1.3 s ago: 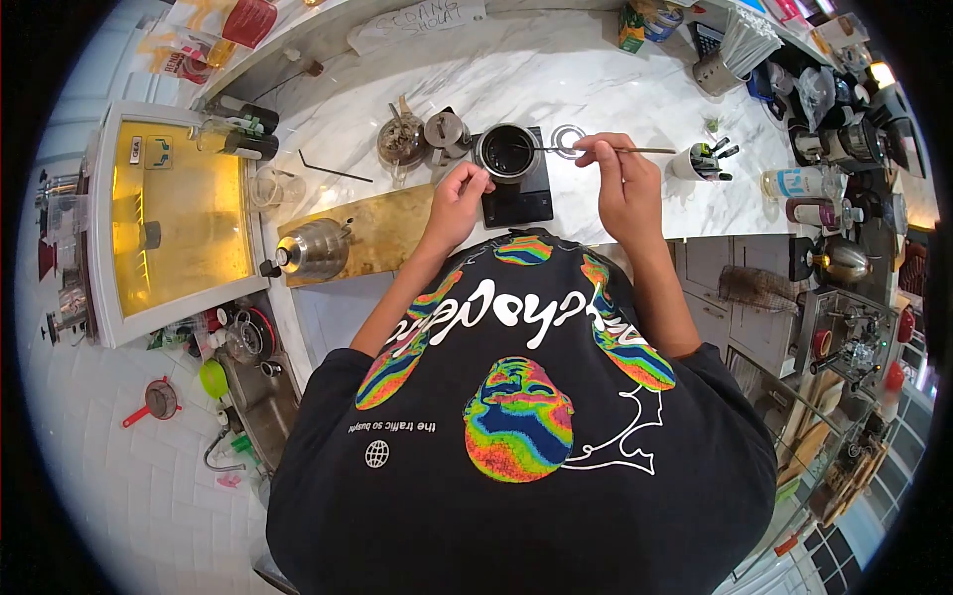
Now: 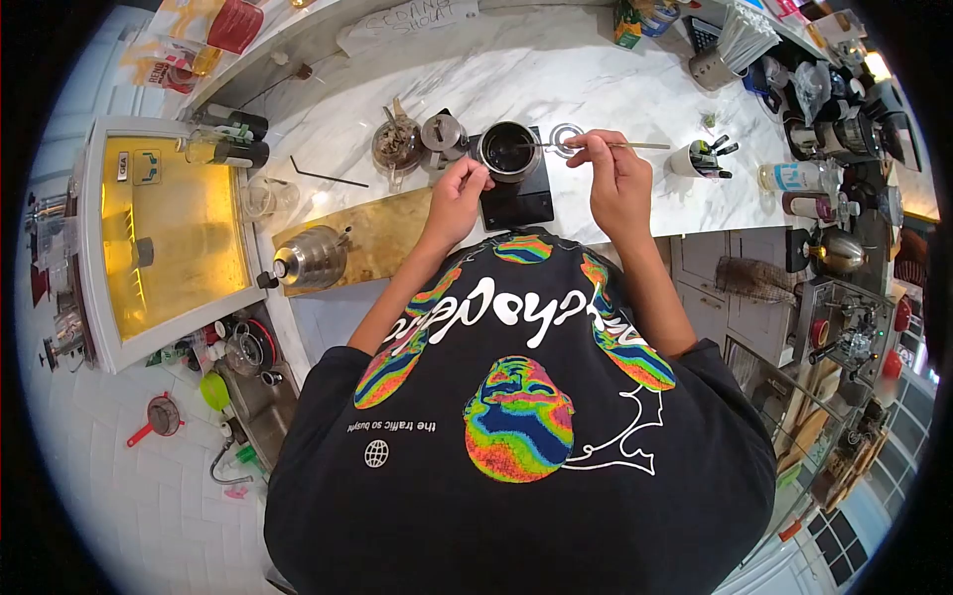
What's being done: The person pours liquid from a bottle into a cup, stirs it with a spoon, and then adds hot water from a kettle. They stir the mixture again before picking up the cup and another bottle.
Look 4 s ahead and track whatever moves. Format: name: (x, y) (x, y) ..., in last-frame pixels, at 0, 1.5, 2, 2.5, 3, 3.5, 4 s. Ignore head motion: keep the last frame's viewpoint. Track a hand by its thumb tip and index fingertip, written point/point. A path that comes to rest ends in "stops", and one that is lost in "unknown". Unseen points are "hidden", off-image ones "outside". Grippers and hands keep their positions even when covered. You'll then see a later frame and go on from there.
long metal bar spoon: (581, 144) (581, 174) (596, 167) (607, 155) (605, 152) (602, 153) (589, 150)
left hand: (484, 166)/(487, 177) (478, 166)/(484, 175) (477, 165)/(482, 175) (477, 166)/(482, 176) (477, 167)/(481, 176) (448, 160)/(449, 163) (438, 133)/(423, 141)
right hand: (592, 135)/(573, 141) (570, 167)/(567, 163) (579, 160)/(576, 156) (616, 145)/(595, 145) (616, 141)/(590, 145) (617, 142)/(591, 145) (611, 137)/(586, 140)

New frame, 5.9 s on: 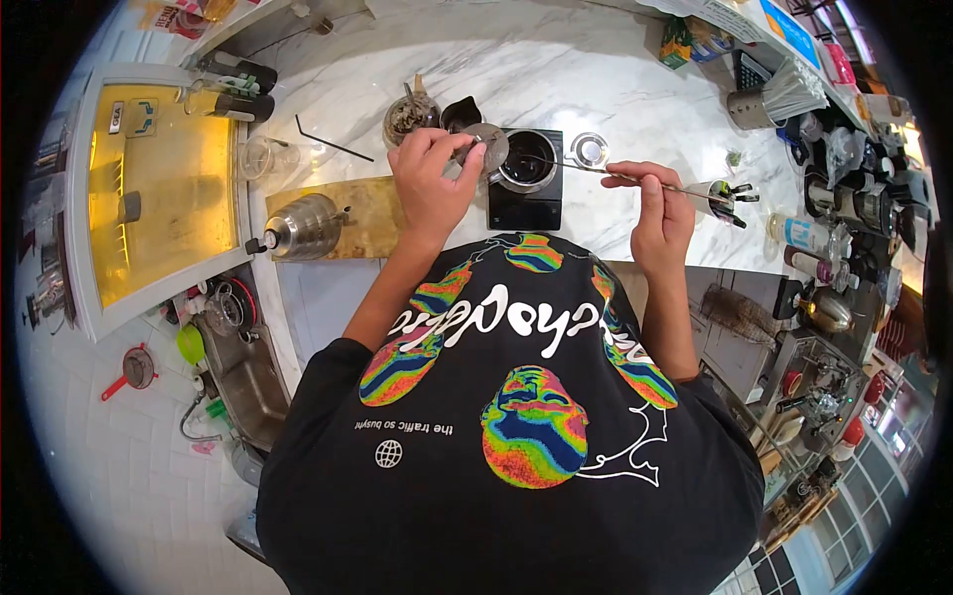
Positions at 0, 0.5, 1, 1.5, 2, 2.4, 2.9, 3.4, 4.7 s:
long metal bar spoon: (625, 177) (639, 175) (647, 181) (658, 182) (675, 182) (674, 185) (651, 175) (621, 159) (611, 149)
round metal filter press insert: (484, 147) (509, 159) (519, 164) stops
left hand: (480, 148)/(469, 140) (507, 161)/(496, 152) (519, 166)/(512, 156) (517, 165)/(509, 155) (525, 163)/(516, 153) (531, 162)/(523, 151) (507, 168)/(498, 156) (490, 178)/(480, 168) (494, 173)/(492, 179)
right hand: (650, 170)/(621, 166) (687, 174)/(660, 167) (692, 180)/(664, 172) (700, 182)/(677, 172) (716, 186)/(691, 173) (715, 188)/(689, 176) (695, 178)/(670, 167) (651, 150)/(631, 141) (611, 144)/(597, 136)

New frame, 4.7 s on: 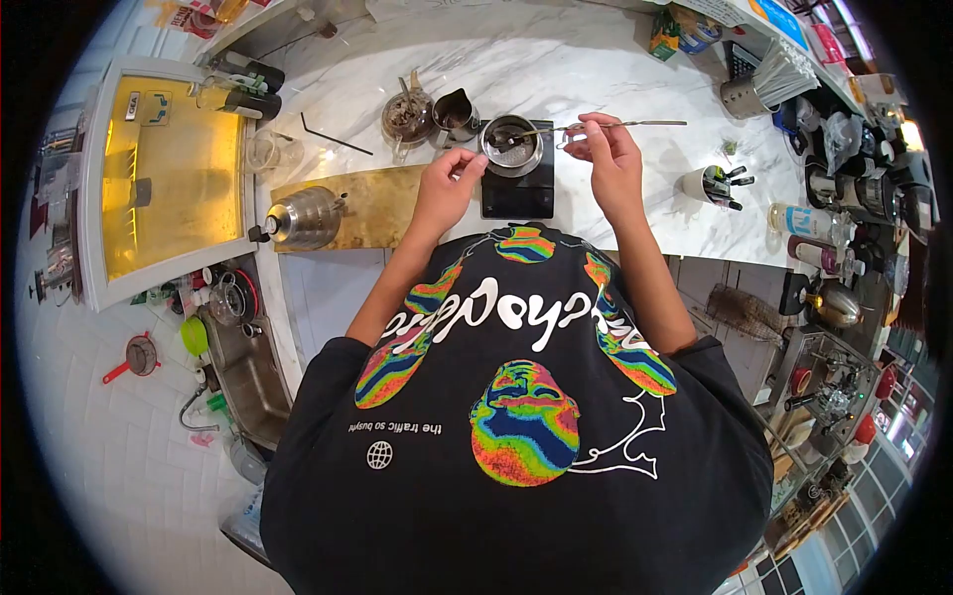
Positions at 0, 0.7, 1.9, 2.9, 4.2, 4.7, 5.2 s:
long metal bar spoon: (593, 126) (619, 125) (515, 57) (516, 70) stops
steel phin coffee filter cup: (511, 144) (517, 131) (446, 91) (450, 106) stops
round metal filter press insert: (511, 147) (517, 133) (448, 93) (450, 106) stops
left hand: (482, 156)/(481, 164) (480, 136)/(481, 146) (419, 102)/(425, 111) (429, 121)/(433, 131) (427, 168)/(422, 161) (434, 184)/(429, 176) (439, 201)/(433, 193)
right hand: (591, 121)/(578, 115) (616, 115)/(598, 115) (525, 44)/(513, 51) (510, 64)/(499, 71) (519, 119)/(531, 105) (504, 178)/(514, 124) (501, 176)/(512, 122)

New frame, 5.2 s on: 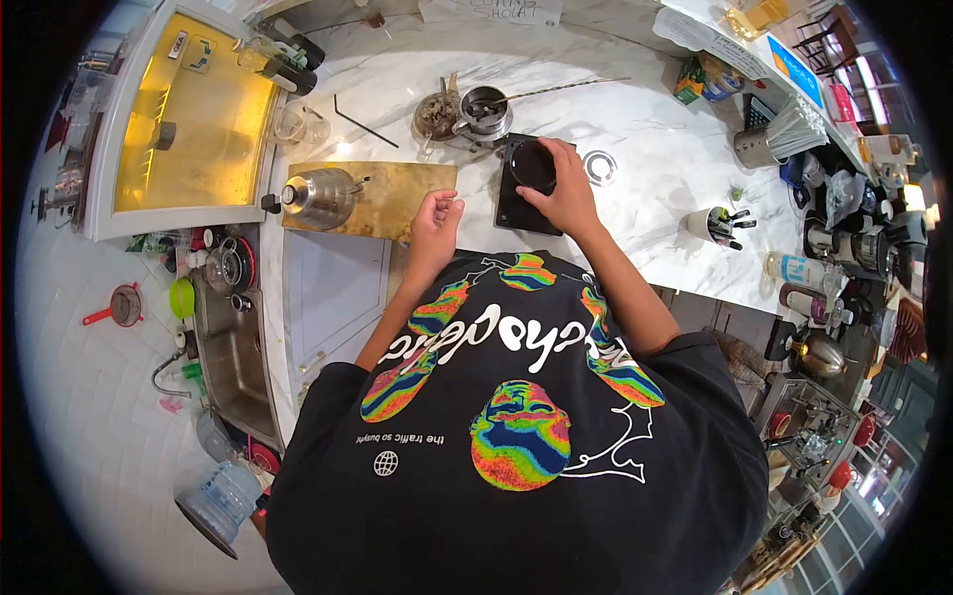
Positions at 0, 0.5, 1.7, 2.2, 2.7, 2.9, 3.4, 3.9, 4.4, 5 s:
glass cup of black coffee: (533, 165) (533, 177) (401, 146) (318, 132) (301, 129) (307, 132) (319, 136) stops
left hand: (459, 200)/(454, 192) (444, 214)/(440, 206) (340, 198)/(342, 187) (269, 200)/(271, 191) (245, 193)/(250, 184) (245, 195)/(249, 187) (241, 196)/(245, 188) (247, 190)/(251, 184) (251, 183)/(255, 176) (245, 167)/(248, 162)
right hand: (523, 186)/(543, 136) (521, 196)/(543, 152) (389, 173)/(402, 114) (316, 153)/(314, 106) (300, 147)/(299, 104) (308, 150)/(305, 111) (324, 154)/(315, 121) (328, 156)/(317, 114) (318, 141)/(332, 94) unknown

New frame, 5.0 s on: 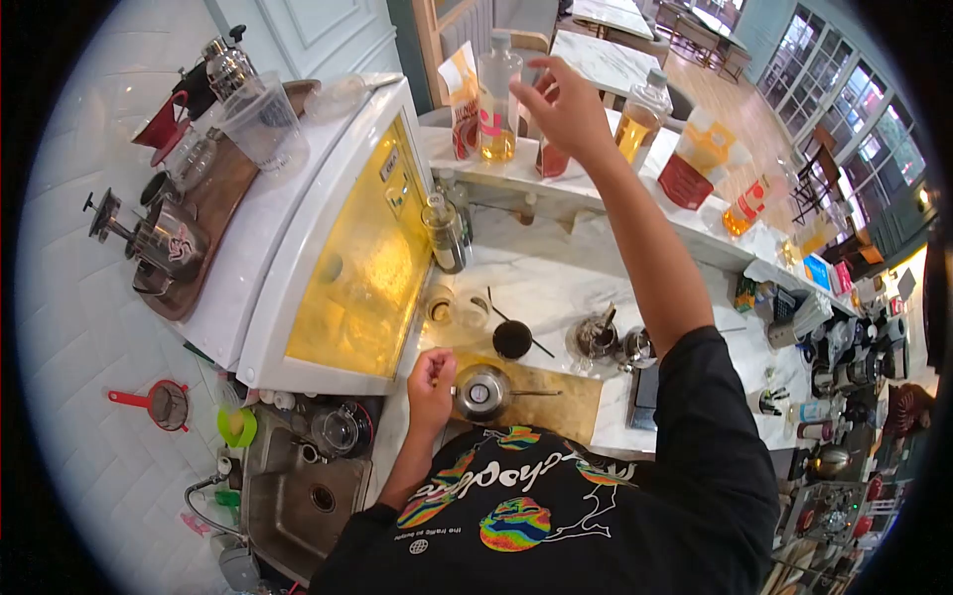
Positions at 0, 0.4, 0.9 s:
clear syrup bottle with pink label: (499, 104) (498, 101) (493, 140)
left hand: (451, 357)/(451, 350) (436, 367)/(434, 360) (445, 365)/(444, 357)
right hand: (514, 87)/(530, 65) (487, 51)/(497, 27) (494, 85)/(495, 62)

